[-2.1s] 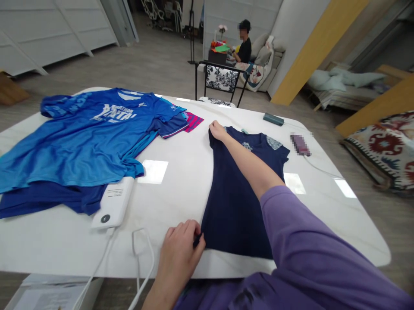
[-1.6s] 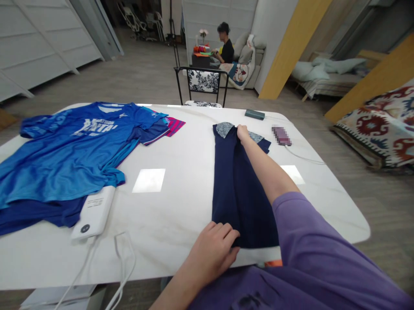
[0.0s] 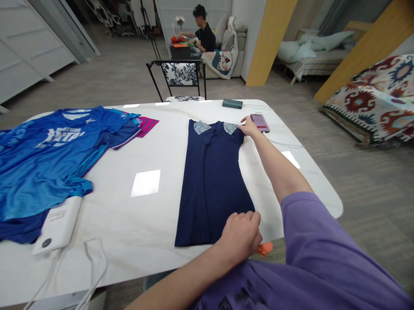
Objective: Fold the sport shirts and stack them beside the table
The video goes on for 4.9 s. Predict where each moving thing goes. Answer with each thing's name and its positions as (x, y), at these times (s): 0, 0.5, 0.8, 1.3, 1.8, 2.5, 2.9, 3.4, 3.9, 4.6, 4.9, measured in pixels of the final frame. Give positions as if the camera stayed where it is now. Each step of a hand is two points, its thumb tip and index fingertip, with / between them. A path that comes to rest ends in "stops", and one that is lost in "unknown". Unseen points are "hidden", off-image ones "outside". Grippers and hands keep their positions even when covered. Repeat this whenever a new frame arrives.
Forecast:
navy T-shirt with patterned shoulders: (215, 175) (200, 173) (198, 173) (200, 173) (200, 173) (201, 199) (191, 226) (206, 183) (204, 185) (303, 178) (294, 179)
left hand: (255, 231)/(256, 226) (217, 235)/(222, 230) (204, 236)/(208, 234) (208, 223)/(207, 199) (185, 255)/(187, 220) (173, 306)/(186, 301) outside (186, 154)/(181, 153) (197, 160)/(192, 152) (290, 156)/(285, 148) (262, 165)/(257, 151)
right hand: (239, 128)/(241, 121) (202, 119)/(200, 116) (185, 117)/(187, 114) (195, 134)/(196, 127) (204, 188)/(196, 177) (235, 281)/(219, 281) outside/(224, 299) (210, 155)/(216, 148) (214, 158)/(217, 153) (316, 152)/(321, 143) (287, 175)/(289, 162)

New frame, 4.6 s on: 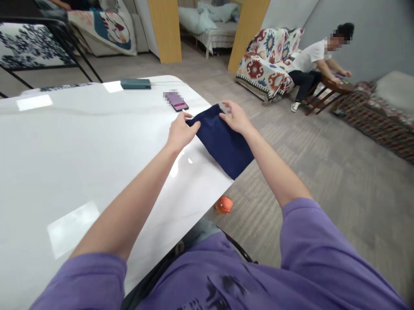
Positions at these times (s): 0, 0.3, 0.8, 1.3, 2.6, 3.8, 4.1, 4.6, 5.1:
bright blue Yantai marathon T-shirt: outside outside outside outside (118, 206) (119, 187) stops
left hand: (199, 126)/(193, 119) (181, 143)/(172, 131) outside outside (157, 218)/(156, 206) (18, 137)/(12, 132) outside (82, 247)/(62, 227) outside
right hand: (216, 114)/(220, 105) (209, 143)/(208, 132) (145, 158)/(145, 150) outside (154, 127)/(157, 122) (114, 109)/(122, 102) (136, 112)/(145, 105) (151, 193)/(144, 170) (20, 234)/(37, 215)

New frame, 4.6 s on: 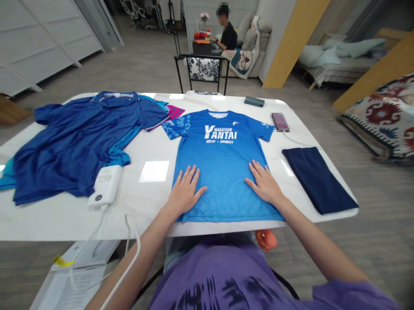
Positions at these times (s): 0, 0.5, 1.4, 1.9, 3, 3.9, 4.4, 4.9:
bright blue Yantai marathon T-shirt: (222, 161) (222, 161) (211, 165) (233, 166) (225, 162) (228, 164) (224, 164) (209, 164)
left hand: (204, 187)/(200, 169) (169, 207)/(164, 199) (166, 210)/(167, 213) (226, 220)/(226, 217) (219, 214)/(219, 185) (271, 226)/(272, 220) (250, 212)/(258, 209) (208, 218)/(212, 205)
right hand: (245, 181)/(247, 163) (193, 162)/(196, 156) (166, 106)/(168, 111) (233, 109)/(233, 114) (198, 117)/(203, 113) (266, 126)/(268, 127) unknown

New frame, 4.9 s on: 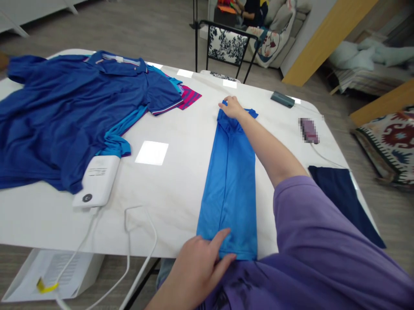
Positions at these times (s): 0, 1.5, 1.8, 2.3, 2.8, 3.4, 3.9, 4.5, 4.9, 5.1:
bright blue Yantai marathon T-shirt: (232, 177) (232, 182) (234, 217) (239, 183) (230, 176) (305, 180) (351, 207) (320, 204) stops
left hand: (228, 252)/(233, 235) (199, 275)/(219, 270) outside (236, 151)/(232, 153) (228, 146)/(219, 142) outside (387, 181)/(371, 172) (362, 232)/(353, 199) (197, 161)/(186, 148) (95, 166)/(90, 160)
right hand: (218, 105)/(223, 103) (261, 271)/(247, 264) outside (283, 157)/(272, 156) (251, 150)/(255, 148) outside outside (357, 192)/(346, 180) unknown

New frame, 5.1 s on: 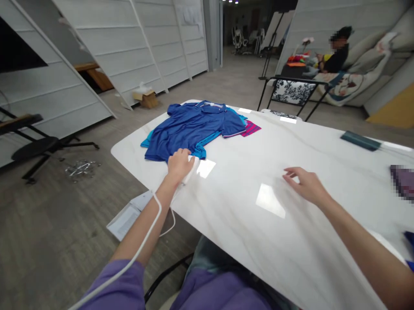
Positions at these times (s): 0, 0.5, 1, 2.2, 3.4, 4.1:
dark blue polo shirt with striped trim: (188, 127) (185, 128) (188, 122) (265, 198) (278, 190) (276, 187)
left hand: (195, 158)/(192, 155) (174, 166)/(174, 163) (171, 141)/(173, 140) (262, 142)/(256, 137) (230, 207)/(231, 188) (196, 230)/(202, 216)
right hand: (285, 176)/(284, 172) (227, 136)/(226, 132) (247, 115)/(245, 119) (333, 166)/(339, 162) (351, 293)/(364, 263) outside

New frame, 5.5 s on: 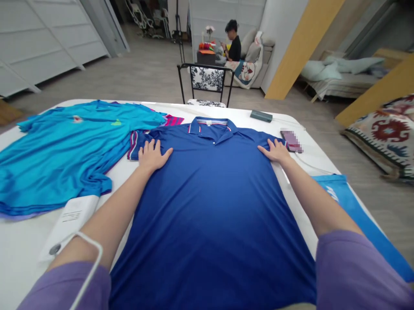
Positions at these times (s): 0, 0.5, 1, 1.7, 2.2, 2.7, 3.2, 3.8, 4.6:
dark blue polo shirt with striped trim: (213, 202) (213, 202) (206, 193) (211, 202) (226, 204) (227, 199) (223, 191) (223, 213) (229, 205)
left hand: (172, 148)/(160, 140) (145, 159)/(130, 157) unknown
right hand: (258, 147)/(270, 141) (179, 138)/(186, 134) (129, 149)/(124, 141) (182, 100)/(187, 112) (227, 142)/(225, 136) (191, 126)/(194, 127) (187, 153)/(191, 147) (184, 213)/(184, 189) (187, 217)/(188, 189)

